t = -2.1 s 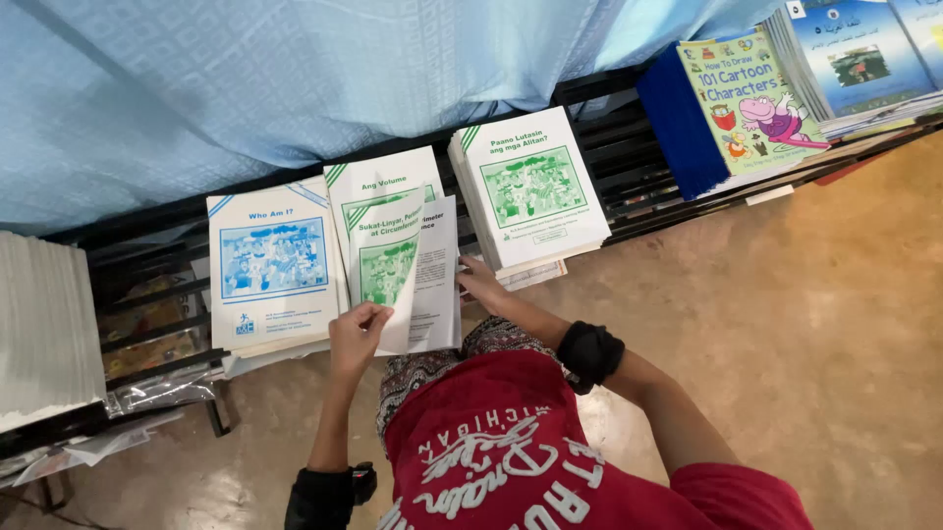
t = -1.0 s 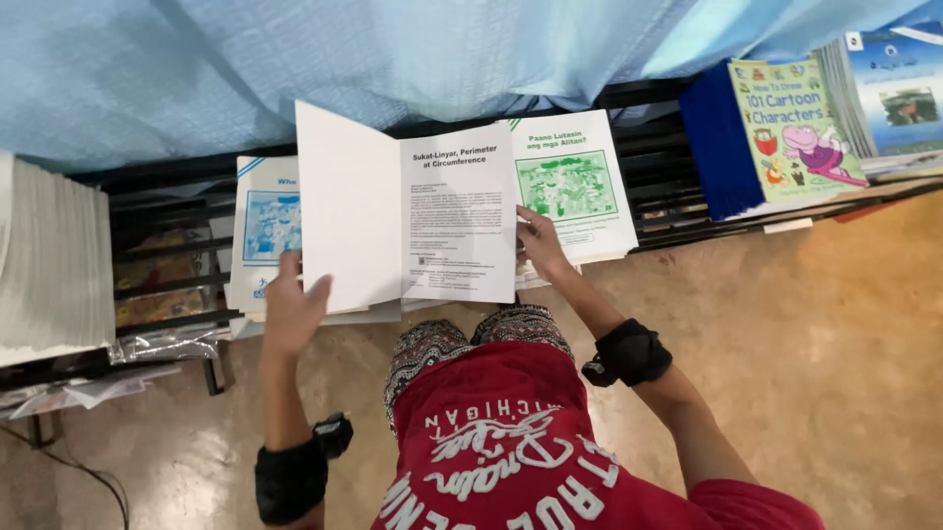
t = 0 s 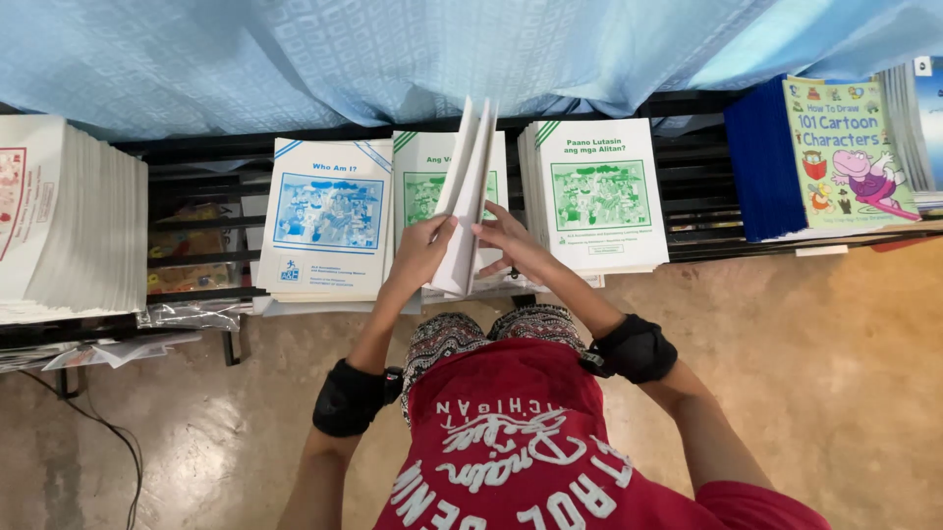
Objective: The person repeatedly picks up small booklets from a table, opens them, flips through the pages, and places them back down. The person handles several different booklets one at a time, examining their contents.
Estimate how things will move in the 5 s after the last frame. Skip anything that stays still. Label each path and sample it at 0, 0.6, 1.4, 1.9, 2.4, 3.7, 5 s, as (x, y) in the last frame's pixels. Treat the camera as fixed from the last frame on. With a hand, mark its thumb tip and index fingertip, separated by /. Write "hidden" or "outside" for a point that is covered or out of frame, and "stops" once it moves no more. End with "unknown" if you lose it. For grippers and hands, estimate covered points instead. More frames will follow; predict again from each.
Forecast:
green and white Sukat-Linyar booklet: (466, 202) (471, 196) (503, 189) (590, 184) (615, 183) (598, 205) (595, 198)
green and white Ang Volume booklet: (424, 203) (424, 203) (424, 203) (424, 203) (424, 203) (424, 203) (440, 223)
left hand: (455, 220)/(456, 219) (459, 220)/(456, 233) (477, 216)/(472, 223) (523, 213)/(522, 227) (532, 210)/(534, 224) (541, 286)/(515, 237) (475, 282)/(467, 271)
right hand: (475, 226)/(486, 202) (489, 216)/(492, 205) (508, 222)/(508, 212) (622, 216)/(607, 203) (640, 218)/(624, 209) (638, 217)/(620, 225) (566, 246)/(554, 221)

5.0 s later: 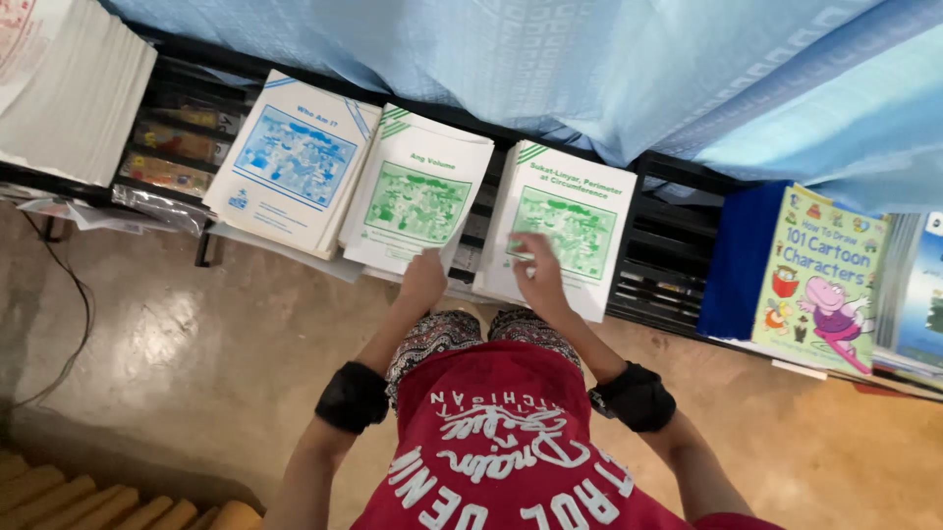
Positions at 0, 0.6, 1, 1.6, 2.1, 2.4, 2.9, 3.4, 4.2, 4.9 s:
green and white Ang Volume booklet: (417, 203) (413, 236) (363, 211) (377, 199) (407, 205) stops
left hand: (435, 270)/(431, 257) (351, 251)/(338, 257) (246, 234)/(229, 207) (374, 229)/(370, 228) (374, 225)/(386, 225) (368, 225)/(380, 223) (368, 227)/(384, 227) (366, 225)/(375, 222) (369, 231)/(383, 231) (362, 230)/(379, 231)
right hand: (516, 263)/(511, 236) (441, 249)/(440, 247) (459, 260)/(461, 244) (364, 253)/(392, 196) (390, 242)/(420, 204) (403, 235)/(431, 213) (393, 237)/(424, 211) (405, 243)/(434, 213) (398, 241)/(435, 217) (404, 242)/(439, 224)

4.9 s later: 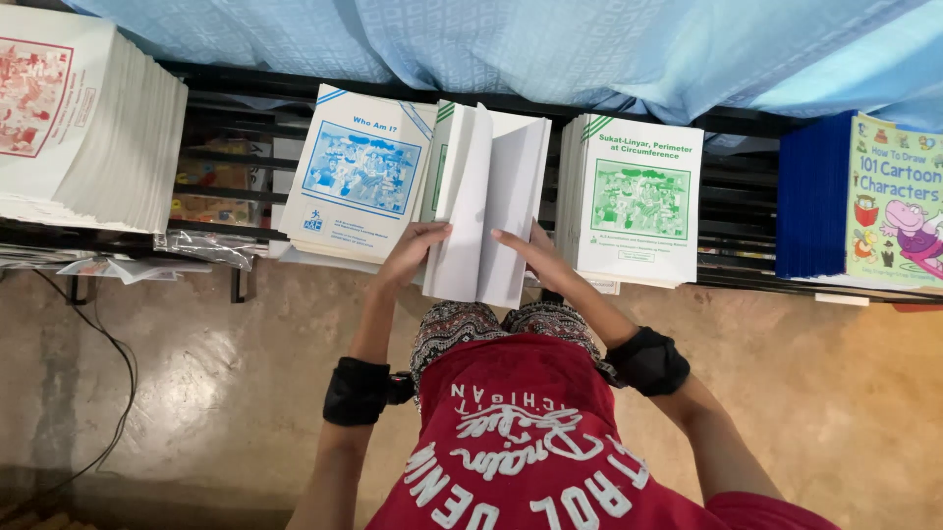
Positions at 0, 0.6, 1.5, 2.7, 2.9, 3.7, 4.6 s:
green and white Ang Volume booklet: (483, 206) (484, 209) (490, 203) (652, 201) (649, 201) (633, 199) (633, 199)
green and white Ang Volume booklet: (438, 177) (438, 177) (438, 177) (438, 177) (438, 177) (438, 177) (464, 193)
left hand: (449, 227)/(456, 228) (450, 229)/(454, 227) (437, 234)/(446, 210) (563, 226)/(567, 191) (563, 217)/(554, 186) (508, 215)/(482, 193) (464, 223)/(458, 218)
right hand: (496, 233)/(512, 214) (491, 242)/(513, 213) (538, 240)/(532, 220) (688, 233)/(680, 214) (683, 233)/(674, 212) (676, 222)/(677, 202) (581, 244)/(565, 220)

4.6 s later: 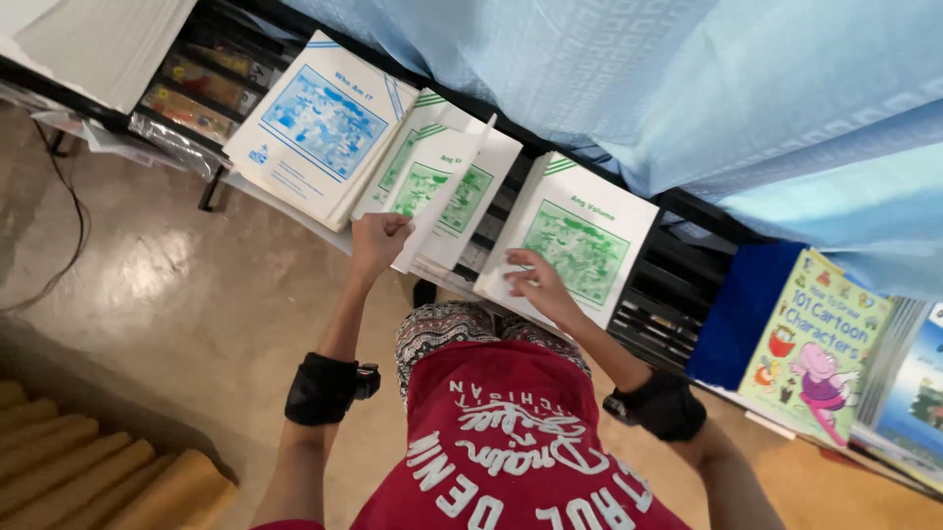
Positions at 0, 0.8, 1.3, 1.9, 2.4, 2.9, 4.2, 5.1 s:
green and white Ang Volume booklet: (435, 199) (382, 187) (386, 192) (385, 195) (399, 199) (395, 200) (551, 247) (578, 260)
left hand: (409, 226)/(406, 219) (308, 186)/(294, 182) (352, 218)/(356, 174) (385, 209)/(383, 218) (373, 203)/(380, 217) (324, 194)/(342, 204) (479, 271)/(479, 242) (506, 280)/(503, 246)
right hand: (513, 280)/(506, 252) (459, 257)/(457, 241) (431, 244)/(437, 235) (396, 236)/(421, 208) (436, 238)/(439, 213) (475, 251)/(482, 232) (591, 292)/(590, 272) (620, 301)/(617, 279)

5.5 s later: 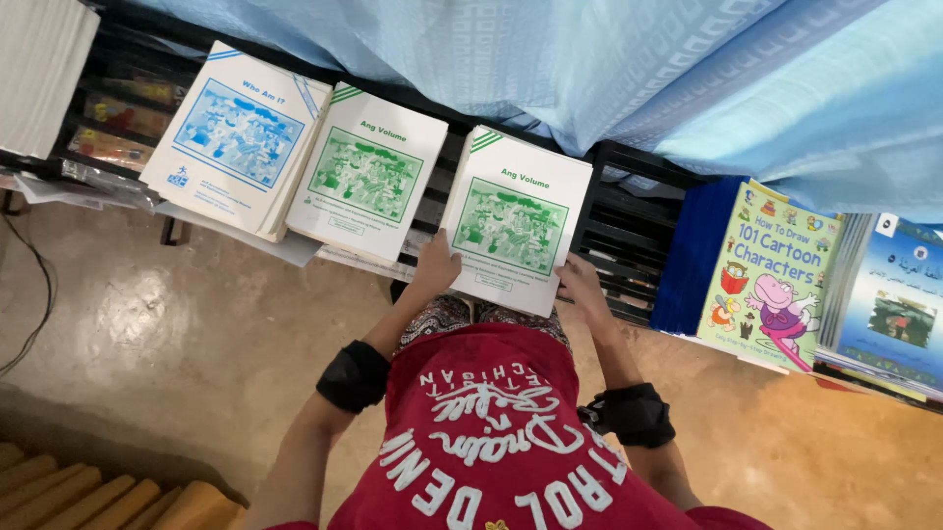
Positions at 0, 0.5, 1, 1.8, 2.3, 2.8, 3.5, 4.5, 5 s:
green and white Ang Volume booklet: (365, 175) (365, 175) (379, 194) (331, 198) (316, 207) (307, 202) (276, 187) (291, 176) (326, 187)
left hand: (457, 254)/(442, 229) (427, 225)/(415, 213) (412, 259)/(401, 228) (310, 227)/(307, 225) (271, 223)/(265, 230) (243, 219)/(239, 221) (227, 207)/(242, 190) (222, 196)/(222, 196) (293, 216)/(291, 212)
right hand: (557, 265)/(552, 251) (566, 263)/(593, 242) (507, 245)/(524, 205) (357, 217)/(375, 215) (341, 210)/(344, 219) (350, 216)/(358, 213) (337, 223)/(346, 202) (364, 217)/(379, 199) (372, 223)/(380, 205)

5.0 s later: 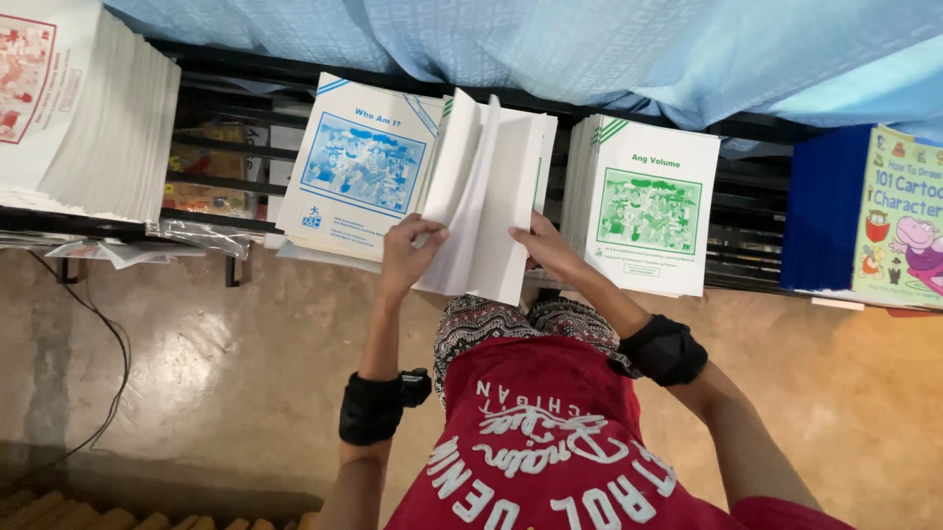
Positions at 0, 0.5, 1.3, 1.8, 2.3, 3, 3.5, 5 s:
green and white Ang Volume booklet: (477, 200) (466, 195) (590, 188) (680, 205) (666, 204) (652, 197) stops
green and white Sukat-Linyar booklet: (542, 174) (542, 174) (542, 174) (542, 174) (542, 174) (542, 174) (542, 174) (497, 252)
left hand: (446, 233)/(441, 229) (390, 225)/(390, 222) (599, 254)/(600, 228) (591, 249)/(578, 226) (586, 251)/(573, 214) (559, 260)/(547, 212) (519, 217)/(483, 193) (438, 207)/(433, 222)
right hand: (511, 229)/(509, 210) (526, 230)/(527, 205) (605, 228)/(587, 206) (702, 232)/(689, 219) (681, 242)/(683, 212) (675, 236)/(680, 203) (692, 235)/(714, 196) (536, 234)/(531, 222)

